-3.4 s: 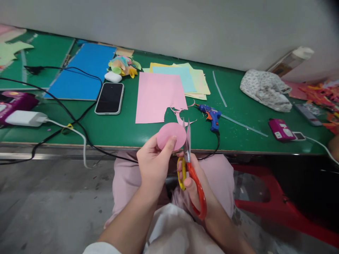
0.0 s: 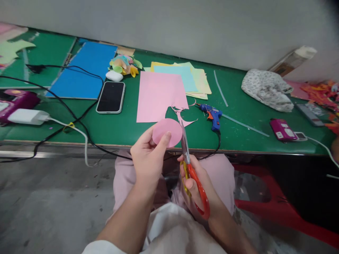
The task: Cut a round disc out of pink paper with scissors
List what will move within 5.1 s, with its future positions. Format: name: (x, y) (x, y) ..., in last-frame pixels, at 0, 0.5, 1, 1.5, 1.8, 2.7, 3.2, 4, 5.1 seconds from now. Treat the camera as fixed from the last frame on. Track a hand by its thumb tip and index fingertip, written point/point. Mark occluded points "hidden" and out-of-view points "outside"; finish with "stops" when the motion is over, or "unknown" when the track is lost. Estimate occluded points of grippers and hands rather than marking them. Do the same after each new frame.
pink paper disc: (167, 133) (166, 132) (164, 131) (162, 131) (161, 130) (171, 136) (169, 135) (167, 133) (186, 157)
red and yellow handled scissors: (188, 163) (187, 164) (188, 165) (187, 165) (187, 165) (191, 164) (190, 164) (190, 165) (212, 149)
left hand: (170, 132)/(163, 124) (167, 130)/(160, 122) (166, 129)/(158, 120) (164, 128)/(155, 118) (163, 128)/(153, 118) (175, 135)/(167, 126) (173, 134)/(163, 121) (170, 132)/(159, 119) (189, 157)/(186, 134)
right hand: (188, 180)/(177, 162) (190, 180)/(179, 162) (188, 179)/(179, 163) (188, 190)/(176, 166) (187, 189)/(176, 167) (194, 185)/(179, 159) (191, 180)/(181, 161) (190, 182)/(180, 165) (193, 156)/(197, 145)

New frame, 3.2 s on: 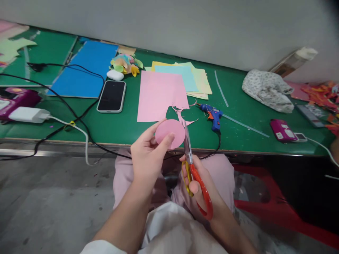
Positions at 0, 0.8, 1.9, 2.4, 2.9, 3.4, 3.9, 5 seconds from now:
pink paper disc: (170, 134) (168, 132) (187, 156) (187, 154) (189, 149) (191, 149) (190, 152) (171, 139)
red and yellow handled scissors: (191, 164) (191, 165) (213, 149) (214, 148) (216, 147) (217, 147) (214, 144) (189, 164)
left hand: (174, 133)/(164, 120) (171, 132)/(160, 118) (189, 156)/(187, 134) (191, 158)/(183, 129) (189, 147)/(173, 124) (187, 151)/(187, 146) (178, 140)/(180, 133) (173, 138)/(173, 139)
right hand: (192, 179)/(181, 160) (190, 181)/(180, 164) (194, 156)/(198, 144) unknown

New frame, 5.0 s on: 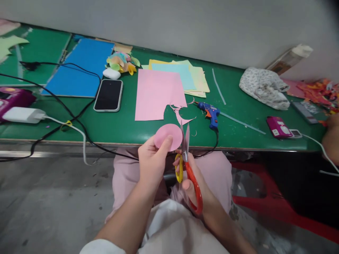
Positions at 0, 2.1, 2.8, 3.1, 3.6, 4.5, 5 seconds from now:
pink paper disc: (168, 138) (170, 137) (167, 136) (166, 135) (164, 134) (162, 133) (160, 132)
left hand: (171, 136)/(171, 137) (171, 136)/(171, 138) (170, 134)/(168, 132) (169, 133)/(166, 129) (167, 132)/(164, 128) (164, 130)/(161, 127) (161, 129)/(158, 125)
right hand: (182, 187)/(173, 152) (180, 179)/(173, 158) (181, 180)/(174, 161) (181, 179)/(174, 162) (183, 178)/(176, 163) (184, 181)/(176, 166) (183, 182)/(176, 168)

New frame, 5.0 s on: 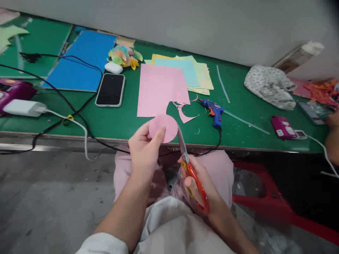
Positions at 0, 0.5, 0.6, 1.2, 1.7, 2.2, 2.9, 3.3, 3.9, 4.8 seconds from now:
pink paper disc: (163, 129) (163, 129) (166, 131) (170, 135) (171, 134) (169, 133) (167, 132) (165, 132) (163, 131) (167, 133)
left hand: (165, 126)/(161, 121) (166, 126)/(160, 119) (168, 128)/(162, 120) (171, 132)/(168, 124) (173, 132)/(168, 123) (172, 131)/(167, 121) (170, 129)/(164, 119) (167, 128)/(161, 117) (165, 127)/(158, 115) (168, 130)/(163, 117)
right hand: (186, 180)/(178, 166) (191, 188)/(178, 163) (193, 188)/(178, 162) (193, 188)/(179, 161) (191, 181)/(179, 162) (191, 178)/(180, 162) (189, 179)/(180, 164) (189, 180)/(180, 166) (190, 184)/(180, 166) (193, 186)/(179, 163)

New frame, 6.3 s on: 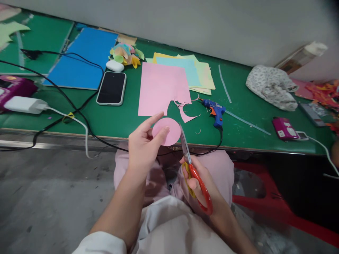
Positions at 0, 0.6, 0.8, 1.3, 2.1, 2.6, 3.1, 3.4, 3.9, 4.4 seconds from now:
left hand: (169, 128)/(163, 113) (169, 128)/(163, 115) (171, 129)/(164, 117) (172, 130)/(166, 118) (169, 128)/(163, 114) (167, 126)/(160, 113) (167, 124)/(158, 112) (178, 131)/(158, 109) (180, 136)/(165, 111) (180, 134)/(163, 110)

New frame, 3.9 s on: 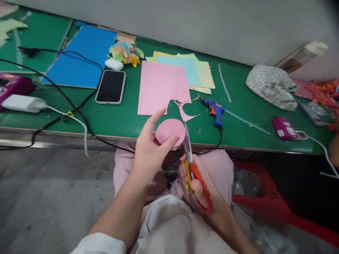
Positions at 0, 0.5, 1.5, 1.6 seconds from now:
left hand: (180, 135)/(165, 110) (180, 133)/(162, 109) (174, 131)/(157, 108) (173, 131)/(156, 108)

